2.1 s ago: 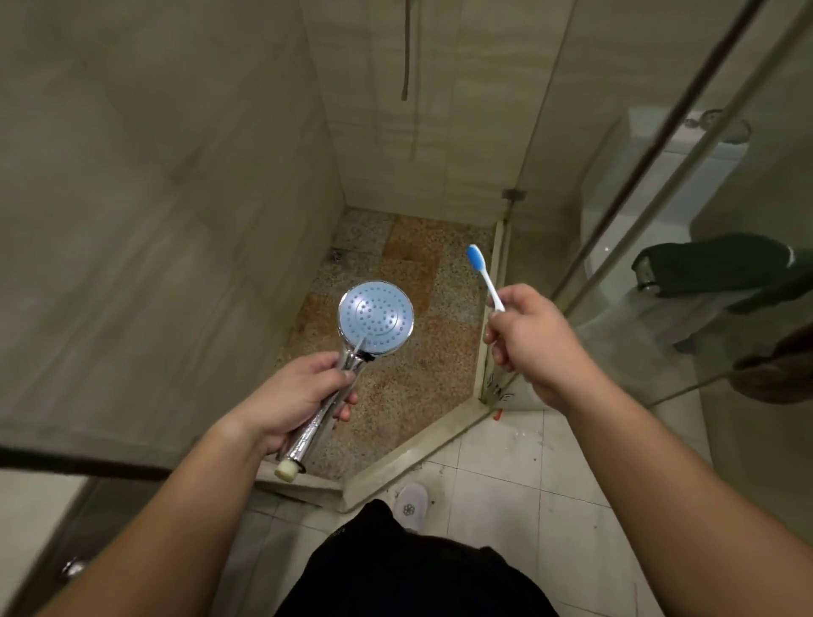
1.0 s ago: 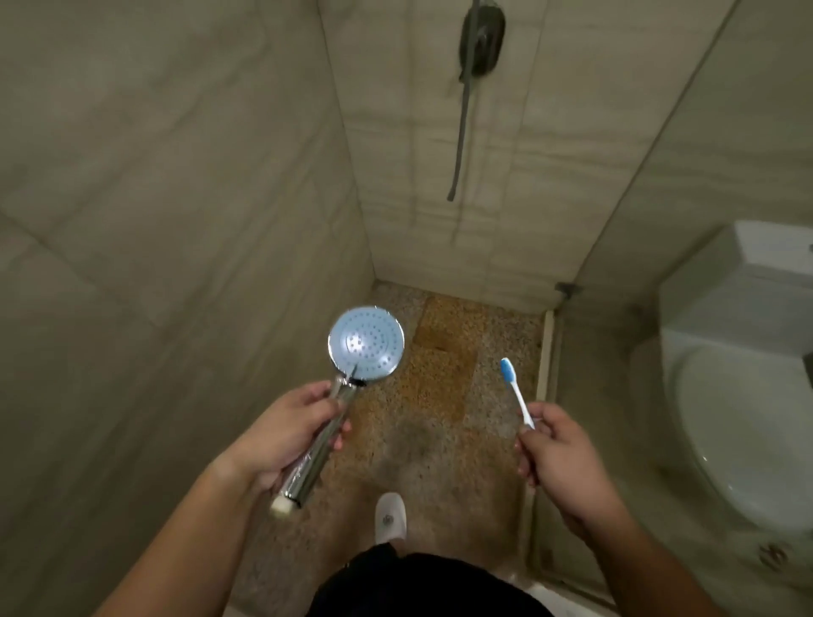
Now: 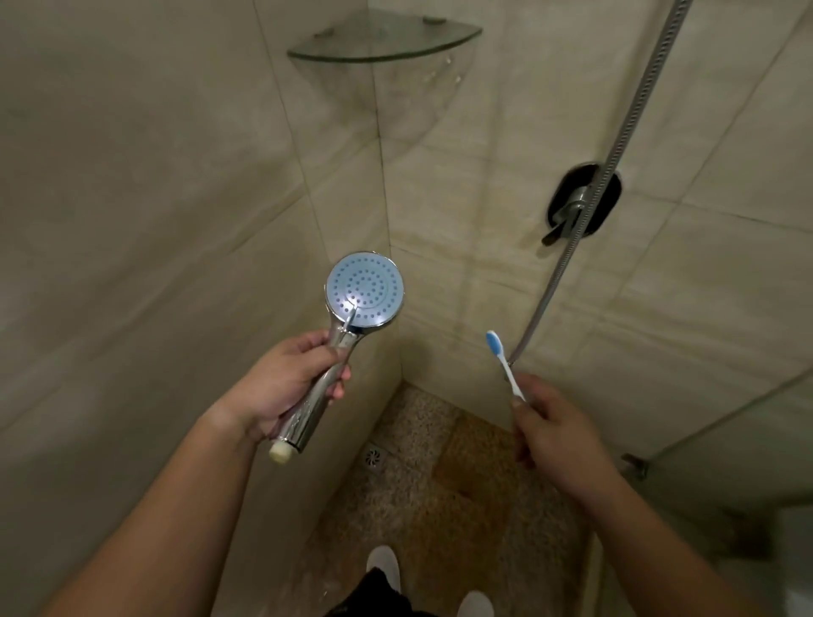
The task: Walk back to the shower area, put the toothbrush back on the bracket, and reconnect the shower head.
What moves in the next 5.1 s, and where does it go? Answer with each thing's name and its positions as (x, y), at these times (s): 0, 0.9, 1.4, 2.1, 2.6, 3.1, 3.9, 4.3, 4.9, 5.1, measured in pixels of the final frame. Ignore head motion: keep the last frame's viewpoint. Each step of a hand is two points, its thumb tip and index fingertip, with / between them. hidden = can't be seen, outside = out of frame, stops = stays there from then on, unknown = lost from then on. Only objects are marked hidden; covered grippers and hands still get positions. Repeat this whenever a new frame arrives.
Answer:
chrome shower head with blue face: (344, 337) (326, 203) (323, 187) (315, 190) (353, 211) (386, 231) (336, 239) (283, 221) (300, 183) (304, 178)
blue and white toothbrush: (516, 388) (419, 24) (406, 13) (393, 22) (400, 26) stops
flexible metal shower hose: (602, 181) (602, 181) (602, 181) (602, 181) (602, 181) (634, 147) (620, 258) (660, 257) (692, 142) (695, 124)
left hand: (346, 353)/(351, 352) (327, 218)/(330, 219) (326, 201)/(331, 202) (318, 204)/(322, 203) (359, 221)/(361, 224) (391, 242)/(394, 245) (345, 250)/(350, 249) (299, 231)/(303, 232) (317, 195)/(321, 195) (319, 190)/(322, 185)
right hand: (514, 397)/(500, 378) (436, 37)/(430, 29) (424, 24)/(426, 25) (410, 22)/(414, 13) (457, 223)/(457, 226) (522, 340)/(529, 345) (466, 296)/(461, 293) (457, 241)/(450, 238) (465, 224)/(461, 226) (456, 217)/(446, 199)

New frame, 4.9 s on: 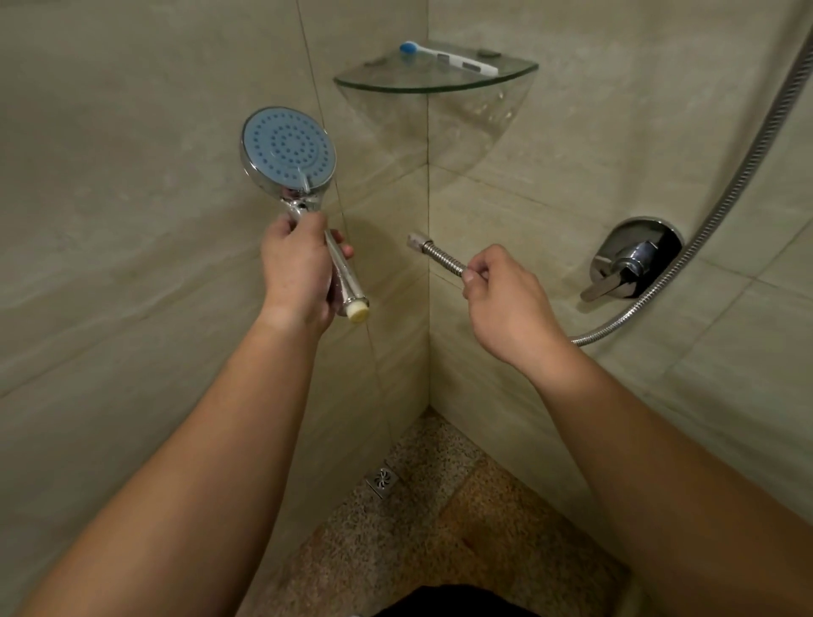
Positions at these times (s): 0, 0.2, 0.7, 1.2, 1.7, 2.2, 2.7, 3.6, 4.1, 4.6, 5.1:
chrome shower head with blue face: (302, 206) (306, 202) (289, 208) (298, 195) (299, 191) (299, 194) (296, 192) (293, 187) (304, 186) (304, 185) (305, 193)
flexible metal shower hose: (709, 225) (703, 205) (663, 265) (608, 277) (596, 231) (590, 260) (587, 244) (585, 268) (595, 235) (592, 239) (597, 248)
left hand: (318, 220)/(322, 219) (321, 215)/(324, 210) (318, 219)/(309, 213) (328, 212)/(308, 209) (329, 208)/(308, 205) (329, 210)/(308, 207) (327, 204)/(307, 204) (324, 202)/(304, 201) (333, 203)/(311, 200) stops
right hand: (470, 269)/(467, 270) (455, 261)/(452, 240) (434, 308)/(432, 290) (415, 295)/(428, 286) (410, 288)/(420, 279) (414, 287)/(420, 274) (406, 274)/(410, 273) (407, 276)/(410, 301) (413, 279)/(408, 298) (419, 273)/(405, 288) (402, 293)/(413, 299)

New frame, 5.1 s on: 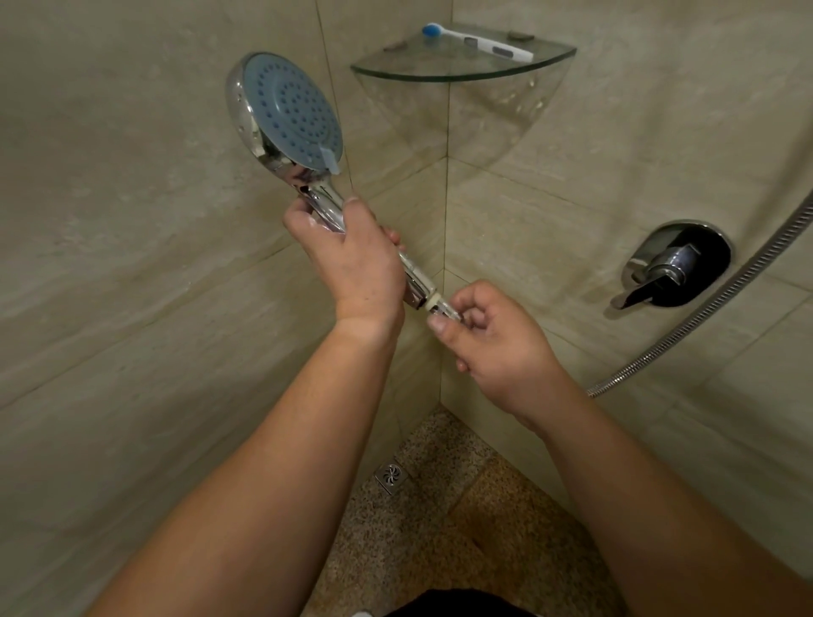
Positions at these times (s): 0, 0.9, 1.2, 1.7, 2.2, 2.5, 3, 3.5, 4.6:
chrome shower head with blue face: (319, 195) (316, 193) (318, 192) (323, 191) (328, 192) (330, 195) (326, 201) (332, 196) (414, 281)
flexible metal shower hose: (714, 304) (714, 275) (715, 278) (718, 270) (708, 267) (704, 269) (687, 261) (689, 267) (724, 262)
left hand: (349, 208)/(326, 202) (347, 210)/(323, 204) (349, 209)/(324, 202) (353, 207)/(328, 200) (358, 210)/(330, 201) (358, 212)/(331, 204) (353, 214)/(341, 206) (358, 213)/(348, 206) (458, 283)/(422, 274)
right hand: (426, 310)/(437, 315) (443, 292)/(442, 333) (444, 293)/(440, 327) (448, 288)/(441, 318) (448, 289)/(440, 329) (444, 289)/(434, 335) (438, 287)/(441, 328) (444, 290)/(441, 334) (608, 286)/(614, 285)

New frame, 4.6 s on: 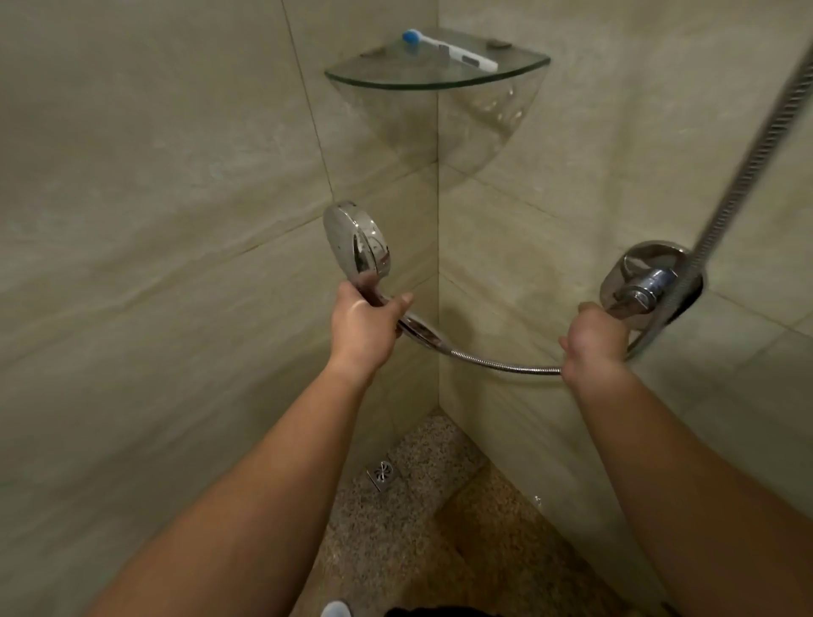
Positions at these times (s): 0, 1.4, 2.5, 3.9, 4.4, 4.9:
chrome shower head with blue face: (368, 286) (386, 293) (389, 291) (434, 197) (462, 252) (480, 270)
flexible metal shower hose: (680, 290) (710, 269) (700, 272) (646, 258) (689, 256) (636, 230)
left hand: (412, 291)/(378, 280) (414, 293)/(392, 281) (417, 292)/(399, 281) (357, 280)/(370, 271) (378, 255)/(385, 254) (395, 262)/(398, 255)
right hand: (578, 305)/(586, 303) (619, 296)/(593, 313) (468, 350)/(479, 323) (448, 265)/(460, 256) (472, 305)/(481, 296) (493, 320)/(504, 314)

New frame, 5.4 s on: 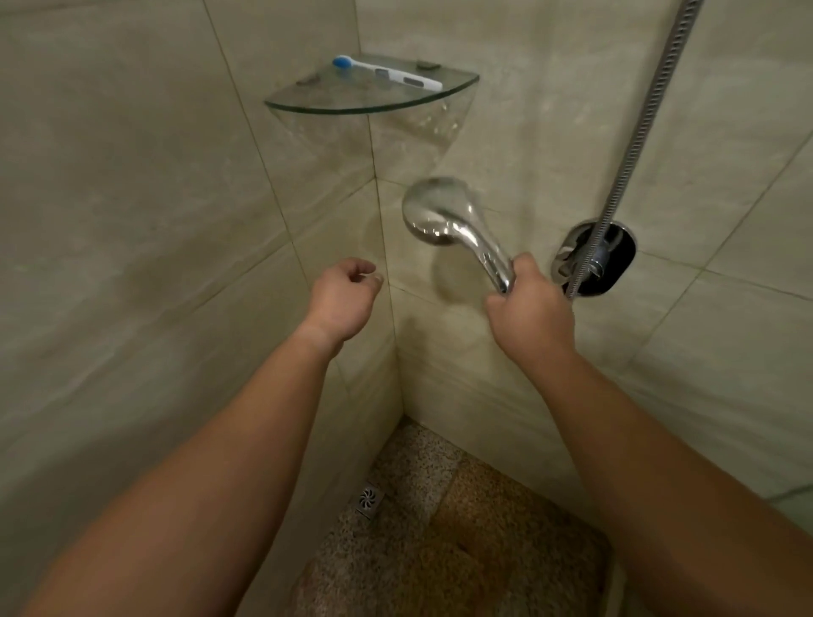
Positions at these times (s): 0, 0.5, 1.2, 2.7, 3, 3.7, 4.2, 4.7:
chrome shower head with blue face: (476, 237) (483, 253) (502, 152) outside outside outside hidden hidden
flexible metal shower hose: (614, 201) (642, 202) (601, 132) outside outside (531, 24) outside outside
left hand: (377, 276)/(375, 270) (396, 280)/(393, 275) (528, 192)/(536, 189) outside outside outside unknown
right hand: (501, 294)/(513, 284) (509, 307)/(519, 298) (503, 227)/(511, 216) outside outside outside unknown

